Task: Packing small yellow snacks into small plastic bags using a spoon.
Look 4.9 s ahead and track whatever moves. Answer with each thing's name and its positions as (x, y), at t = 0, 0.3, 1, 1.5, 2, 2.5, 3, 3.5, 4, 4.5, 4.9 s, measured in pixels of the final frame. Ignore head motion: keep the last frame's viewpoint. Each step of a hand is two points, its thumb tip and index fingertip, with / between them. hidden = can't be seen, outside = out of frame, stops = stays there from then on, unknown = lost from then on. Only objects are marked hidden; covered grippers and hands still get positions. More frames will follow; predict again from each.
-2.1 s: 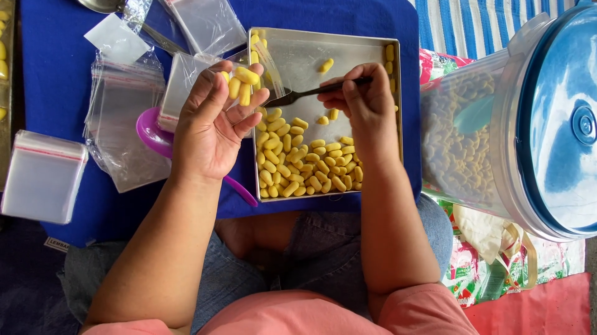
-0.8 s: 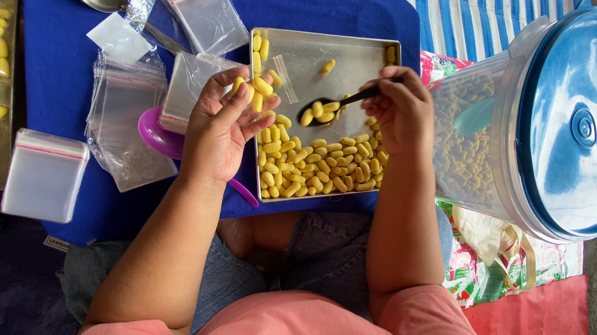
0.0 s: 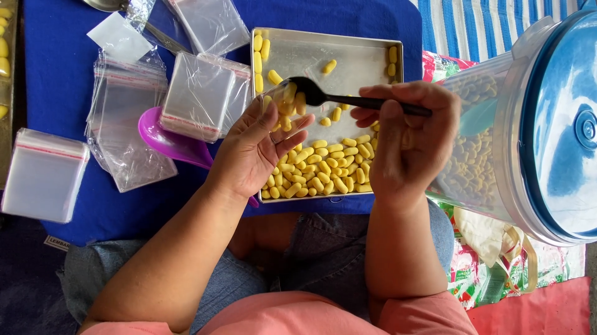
black plastic spoon: (354, 100) (358, 106) (316, 109) (336, 106) (375, 86) (359, 101) (348, 120) (357, 116) (367, 118) (358, 117) (352, 96)
small clear plastic snack bag: (285, 102) (280, 103) (254, 86) (258, 88) (277, 101) (285, 103) (281, 102) (280, 104) (279, 109) (276, 108) (234, 82)
left hand: (268, 111)/(283, 96) (264, 110)/(274, 91) (238, 91)/(245, 74) (245, 94)/(249, 75) (270, 110)/(272, 87) (271, 116)/(283, 97) (273, 121)/(279, 90) (263, 113)/(277, 87) (273, 119)/(282, 90) (272, 121)/(271, 89) (224, 92)/(227, 65)
right hand: (389, 104)/(407, 94) (400, 110)/(421, 105) (343, 97)/(342, 89) (369, 89)/(367, 78) (426, 78)/(439, 67) (402, 120)/(424, 112) (388, 136)/(411, 127) (402, 136)/(426, 128) (424, 133)/(454, 122) (400, 131)/(426, 122) (385, 83)/(393, 68)

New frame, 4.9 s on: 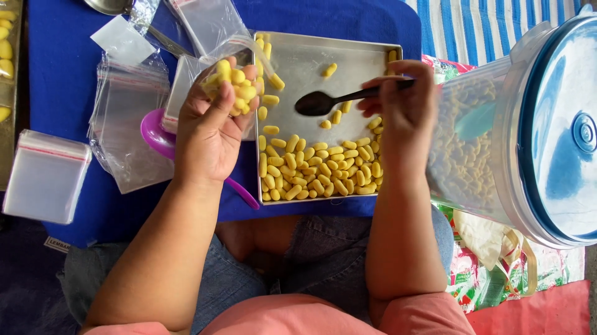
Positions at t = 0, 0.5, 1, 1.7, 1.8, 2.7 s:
black plastic spoon: (353, 96) (308, 120) (307, 119) (402, 80) (393, 86) (372, 109)
small clear plastic snack bag: (235, 82) (248, 82) (254, 81) (282, 104) (287, 108) (285, 110)
left hand: (225, 92)/(229, 64) (226, 87)/(240, 65) (238, 90)/(247, 68) (280, 119)/(282, 88) (283, 123)/(287, 91) (289, 136)/(286, 95)
right hand: (386, 84)/(395, 69) (336, 101)/(332, 93) (334, 99)/(331, 90) (463, 77)/(478, 65) (453, 81)/(471, 70) (425, 121)/(451, 113)

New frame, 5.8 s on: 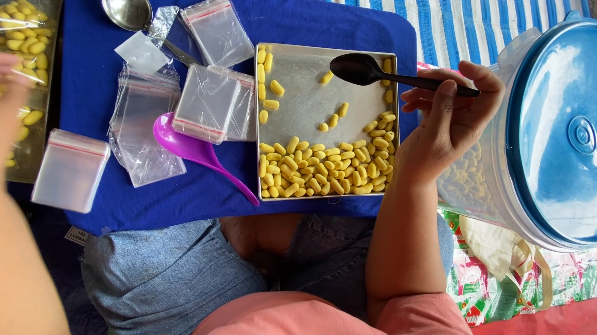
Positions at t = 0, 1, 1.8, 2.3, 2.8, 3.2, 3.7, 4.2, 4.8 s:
black plastic spoon: (401, 79) (404, 77) (342, 122) (340, 124) (334, 130) (324, 135) (323, 131) (319, 141) (315, 139)
small clear plastic snack bag: hidden (107, 65) (272, 106) (281, 120) (285, 123) (280, 119) (282, 121) (284, 131) (288, 132)
left hand: (21, 73)/(19, 60) (103, 73)/(99, 68) (278, 121)/(282, 102) (284, 128)/(291, 110) (278, 122)/(292, 114) (282, 129)/(284, 103) (268, 121)/(279, 112) (274, 124)/(292, 116) (273, 123)/(293, 117)
right hand: (453, 84)/(467, 71) (449, 82)/(480, 69) (318, 114)/(306, 104) (318, 119)/(305, 116) (309, 130)/(299, 128) (317, 133)/(306, 125) (326, 130)/(309, 119) (315, 137)/(308, 142) (309, 134)/(307, 140)

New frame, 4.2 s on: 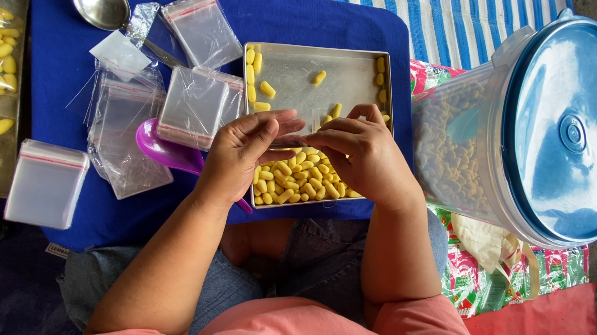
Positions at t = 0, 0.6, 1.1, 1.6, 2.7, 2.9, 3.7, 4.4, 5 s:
black plastic spoon: (322, 142) (319, 141) (320, 144) (385, 90) (331, 115) (329, 115) (356, 98) (322, 114) (335, 97)
small clear plastic snack bag: (285, 132) (288, 133) (283, 133) (245, 104) (250, 106) (250, 105) (258, 110) (277, 121) (241, 102)
left hand: (273, 124)/(292, 114) (272, 123)/(293, 115) (282, 132)/(289, 109) (243, 108)/(242, 94) (253, 110)/(248, 98) (255, 110)/(249, 89) (266, 123)/(266, 102) (274, 132)/(281, 104) (228, 106)/(238, 85)
right hand: (318, 138)/(310, 143) (312, 136)/(310, 143) (314, 139)/(312, 144) (384, 92)/(387, 82) (336, 104)/(342, 78) (336, 104)/(338, 83) (390, 84)/(403, 62) (339, 109)/(364, 94) (364, 87)/(376, 78)

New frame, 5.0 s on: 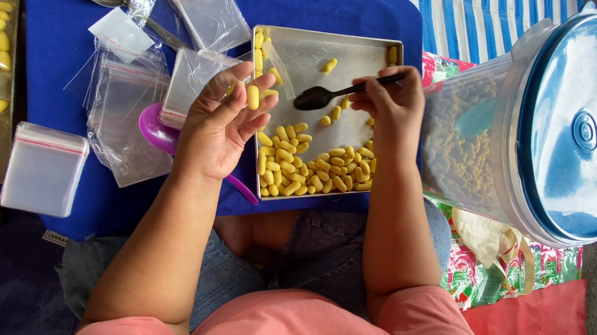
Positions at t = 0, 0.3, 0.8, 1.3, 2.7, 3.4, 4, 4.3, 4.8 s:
black plastic spoon: (347, 90) (321, 114) (324, 119) (368, 93) (342, 119) (361, 101) (358, 95) (359, 96) (359, 112)
small clear plastic snack bag: (254, 91) (260, 92) (262, 93) (270, 99) (261, 91) (270, 93) (280, 105) stops
left hand: (241, 95)/(251, 74) (244, 94)/(253, 73) (246, 94)/(255, 72) (262, 103)/(268, 83) (233, 92)/(259, 68) (249, 96)/(267, 73) (270, 107)/(286, 84) (273, 115)/(284, 100) (263, 108)/(272, 82)
right hand: (377, 81)/(391, 73) (341, 101)/(348, 94) (336, 108)/(338, 94) (400, 83)/(410, 68) (355, 104)/(360, 94) (388, 86)/(393, 74) (386, 87)/(409, 79) (385, 93)/(409, 92) (382, 112)/(413, 108)

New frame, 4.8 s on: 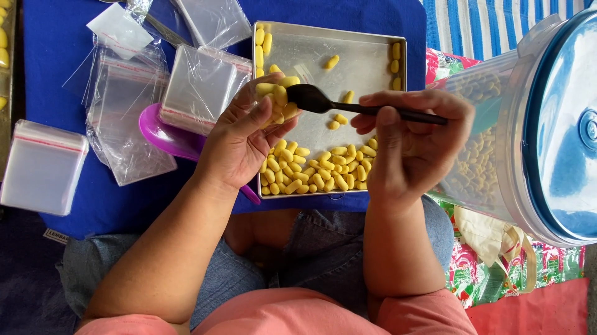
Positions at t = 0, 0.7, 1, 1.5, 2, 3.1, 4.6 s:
black plastic spoon: (364, 110) (373, 100) (444, 112) (358, 110) (350, 117) (383, 105) (370, 112)
small clear plastic snack bag: (279, 100) (279, 101) (277, 95) (291, 104) (299, 118) (292, 102) (284, 106)
left hand: (265, 105)/(274, 78) (264, 105)/(285, 89) (259, 106)/(275, 82) (281, 115)/(293, 87) (293, 127)/(305, 101) (271, 110)/(293, 92) (273, 116)/(292, 85)
right hand: (387, 110)/(419, 107) (406, 110)/(450, 106) (463, 123)/(497, 101) (355, 110)/(340, 98) (331, 113)/(320, 105) (375, 95)/(365, 98) (356, 96)/(344, 99)

